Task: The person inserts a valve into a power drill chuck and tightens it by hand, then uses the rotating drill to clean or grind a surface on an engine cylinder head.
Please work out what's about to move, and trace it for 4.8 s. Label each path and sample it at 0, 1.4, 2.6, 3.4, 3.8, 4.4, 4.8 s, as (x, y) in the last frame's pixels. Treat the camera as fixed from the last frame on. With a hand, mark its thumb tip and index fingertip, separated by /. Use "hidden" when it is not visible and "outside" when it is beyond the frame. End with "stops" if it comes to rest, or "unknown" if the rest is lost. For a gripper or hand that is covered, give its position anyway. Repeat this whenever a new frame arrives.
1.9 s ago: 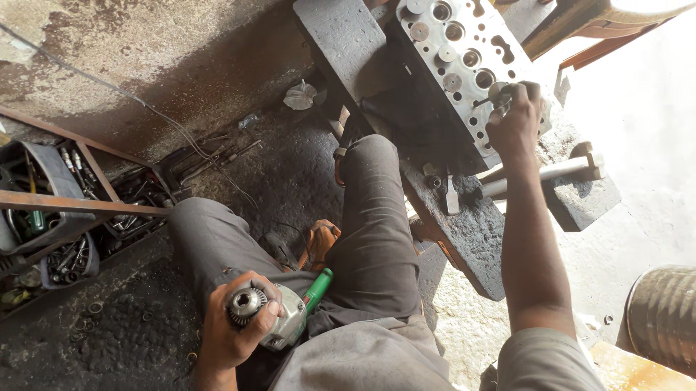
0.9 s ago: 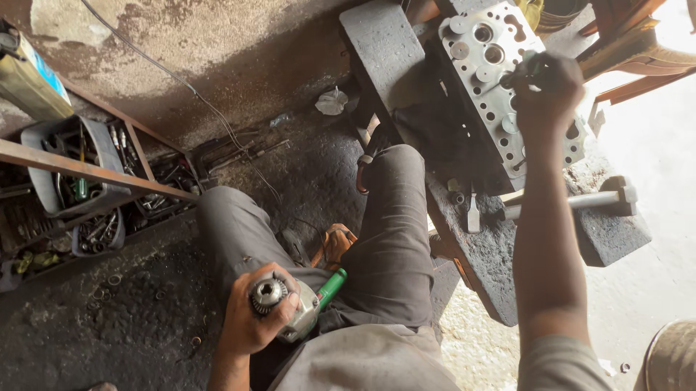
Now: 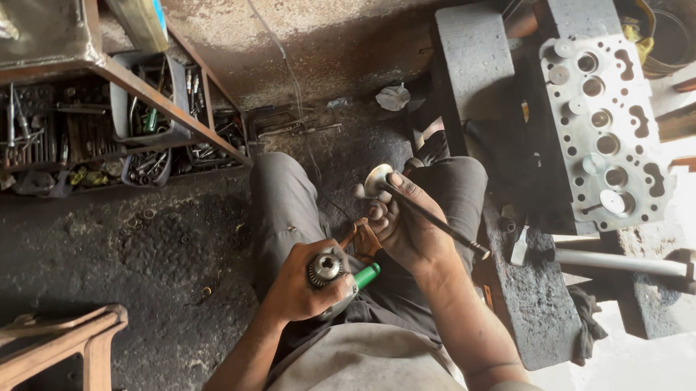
green and silver power drill: (339, 293) (338, 295) (331, 296) (277, 284) (279, 284) (282, 280) (291, 278)
long-stemmed steel engine valve: (426, 214) (366, 226) (313, 226) (148, 225) (165, 223) (179, 215) (201, 203)
left hand: (350, 282)/(342, 277) (353, 288)/(343, 282) (344, 271)/(339, 265) (176, 248)/(197, 240) (217, 266)/(238, 249) (265, 257)/(253, 247) (266, 261)/(267, 245)
right hand: (398, 175)/(381, 181) (392, 193)/(395, 181) (346, 231)/(336, 188) (347, 285)/(336, 276) (349, 285)/(337, 273) (351, 286)/(338, 274) (353, 284)/(333, 266)

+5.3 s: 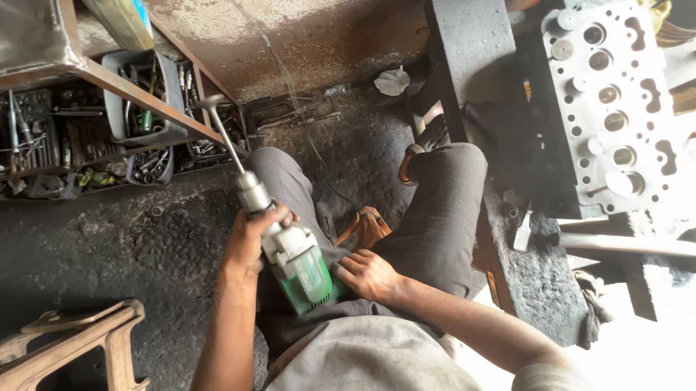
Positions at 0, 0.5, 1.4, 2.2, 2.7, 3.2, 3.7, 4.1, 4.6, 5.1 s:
green and silver power drill: (294, 255) (290, 246) (302, 257) (310, 266) (308, 263) (314, 257) stops
long-stemmed steel engine valve: (225, 135) (211, 149) (264, 133) (285, 143) (267, 145) (268, 136) (267, 135) (307, 132) (314, 138) (318, 136)
small piece of sandpaper: (510, 198) (510, 198) (508, 203) (417, 115) (472, 128) (516, 217) (556, 204) (351, 102) (296, 104) (299, 103)
left hand: (285, 213)/(281, 212) (265, 189)/(265, 199) (299, 215)/(295, 209) (314, 232)/(316, 228) (305, 227)/(301, 221) (308, 218)/(304, 215) (307, 218)/(304, 215) (328, 221)/(328, 219) stops
right hand: (346, 280)/(336, 266) (344, 278)/(342, 264) (507, 214)/(517, 205) (441, 116)/(418, 101) (504, 141)/(490, 134) (539, 199)/(532, 203) (577, 198)/(577, 190) (369, 100)/(358, 84) (293, 103)/(288, 101) (300, 100)/(295, 103)

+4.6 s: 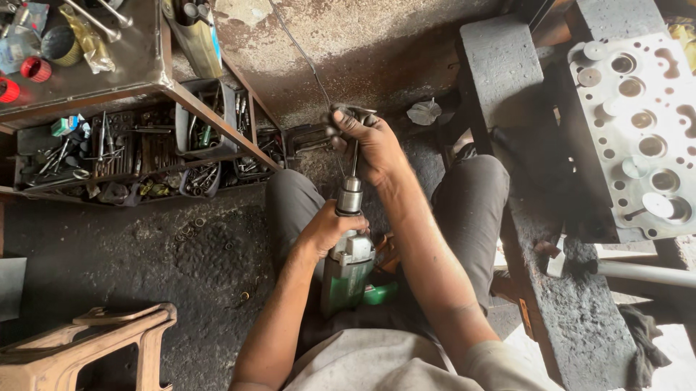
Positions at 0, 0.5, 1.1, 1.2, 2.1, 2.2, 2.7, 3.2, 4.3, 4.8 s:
left hand: (364, 224)/(365, 225) (366, 222)/(365, 222) (369, 220)/(364, 220) (368, 215)/(364, 211) (344, 196)/(360, 199) stops

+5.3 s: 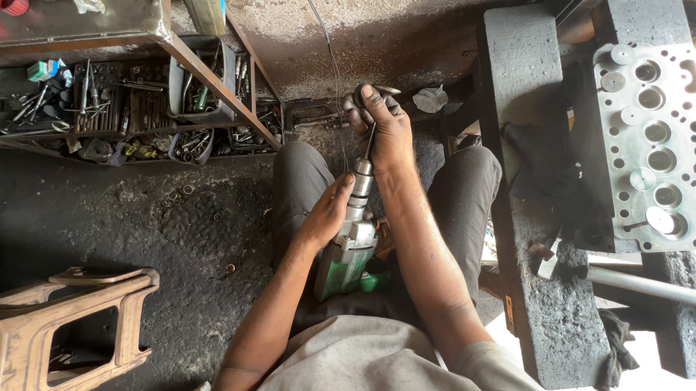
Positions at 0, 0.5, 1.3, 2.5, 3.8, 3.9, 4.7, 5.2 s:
left hand: (350, 177)/(366, 187) (352, 177)/(366, 179) (354, 179)/(365, 185) (353, 179)/(366, 182) (355, 181)/(368, 183) (356, 181)/(367, 181) (355, 180)/(367, 180) (372, 202)/(368, 197)

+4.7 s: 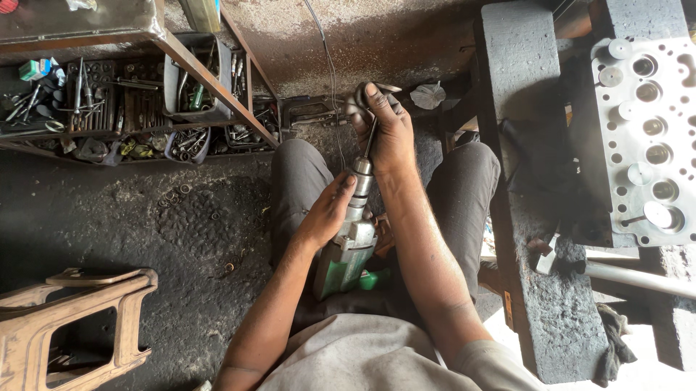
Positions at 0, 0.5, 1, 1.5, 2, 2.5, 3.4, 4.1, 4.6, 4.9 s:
left hand: (352, 179)/(364, 178) (370, 201)/(366, 195) (375, 212)/(365, 210) stops
right hand: (374, 88)/(365, 91) (357, 93)/(353, 102) (368, 88)/(360, 98) (366, 92)/(357, 99) (368, 89)/(359, 99) (368, 91)/(358, 97) stops

